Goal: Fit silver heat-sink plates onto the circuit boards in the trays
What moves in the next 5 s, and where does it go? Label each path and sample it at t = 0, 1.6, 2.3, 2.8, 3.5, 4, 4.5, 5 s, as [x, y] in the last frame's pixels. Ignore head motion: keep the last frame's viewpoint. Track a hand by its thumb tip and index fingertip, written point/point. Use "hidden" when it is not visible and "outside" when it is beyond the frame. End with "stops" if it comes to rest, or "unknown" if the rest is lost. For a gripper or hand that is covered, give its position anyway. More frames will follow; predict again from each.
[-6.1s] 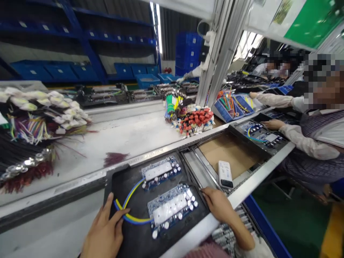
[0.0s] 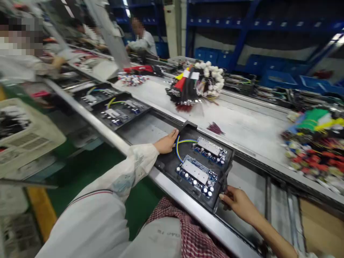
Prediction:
black tray with circuit boards: [196, 165] [140, 125] hidden hidden hidden hidden hidden hidden
left hand: [179, 144]/[179, 136] [144, 150]/[141, 150] unknown
right hand: [220, 193]/[223, 198] [147, 146]/[151, 149] [279, 210]/[279, 215] outside outside outside outside outside

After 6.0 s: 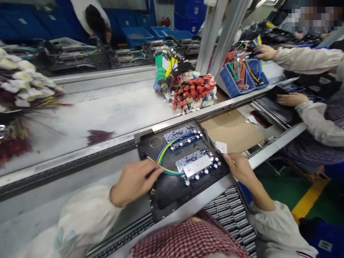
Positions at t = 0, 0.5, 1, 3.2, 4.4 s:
black tray with circuit boards: [182, 163] [162, 173] stops
left hand: [161, 170]/[160, 168] [145, 160]/[145, 157] [143, 157]/[146, 156] [148, 152]/[146, 154] [141, 157]/[146, 157]
right hand: [226, 153]/[227, 160] [162, 148]/[163, 147] [156, 147]/[158, 150] unknown

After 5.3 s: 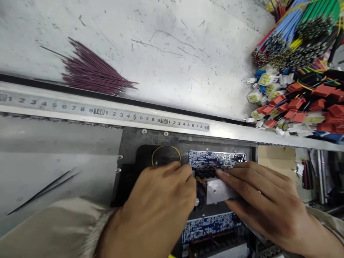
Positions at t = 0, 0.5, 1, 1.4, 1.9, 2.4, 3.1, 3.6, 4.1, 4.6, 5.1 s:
silver heat-sink plate: [228, 189] [225, 187] [217, 185] [223, 188] [222, 185] [219, 182] [219, 180] [222, 188] stops
left hand: [172, 190]/[185, 204] [177, 192]/[183, 203] [174, 188]/[179, 202] [168, 189]/[202, 181] [168, 186]/[208, 176] [168, 183]/[209, 179] [171, 186]/[209, 180] [171, 187]/[210, 183] [169, 189]/[210, 181] [166, 189]/[207, 180] [169, 189]/[208, 182]
right hand: [230, 194]/[220, 175] [227, 192]/[217, 173] [224, 191]/[211, 169] [250, 203]/[248, 186] [249, 198]/[242, 187] [258, 191]/[245, 181] [247, 171]/[238, 172] [240, 195]/[230, 184] [241, 196]/[228, 194] [236, 196]/[224, 185] [235, 194]/[224, 188]

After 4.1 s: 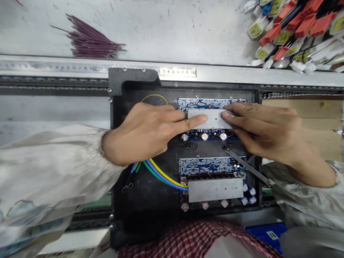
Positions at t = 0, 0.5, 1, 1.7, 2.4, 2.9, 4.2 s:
right hand: [236, 128]/[219, 121] [230, 127]/[215, 115] [231, 127]/[215, 117] [231, 127]/[219, 118] [275, 114]/[272, 98] [261, 116]/[249, 109] [232, 129]/[217, 113]

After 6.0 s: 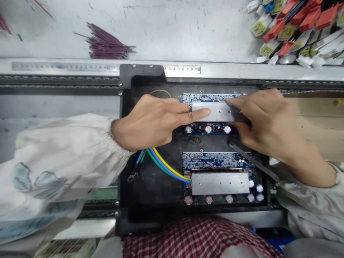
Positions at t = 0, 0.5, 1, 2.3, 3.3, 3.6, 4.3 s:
silver heat-sink plate: [218, 112] [218, 112] [218, 112] [216, 113] [230, 113] [227, 112] [238, 112]
left hand: [173, 113]/[207, 112] [171, 114]/[207, 112] [170, 115]/[206, 112] [170, 119]/[205, 114] [212, 124]/[227, 114] [213, 124]/[229, 114] [220, 120]/[227, 118]
right hand: [234, 119]/[226, 105] [236, 119]/[223, 107] [237, 118]/[225, 107] [237, 119]/[225, 108] [267, 105]/[251, 105] [249, 105]/[245, 110] [266, 115]/[244, 120]

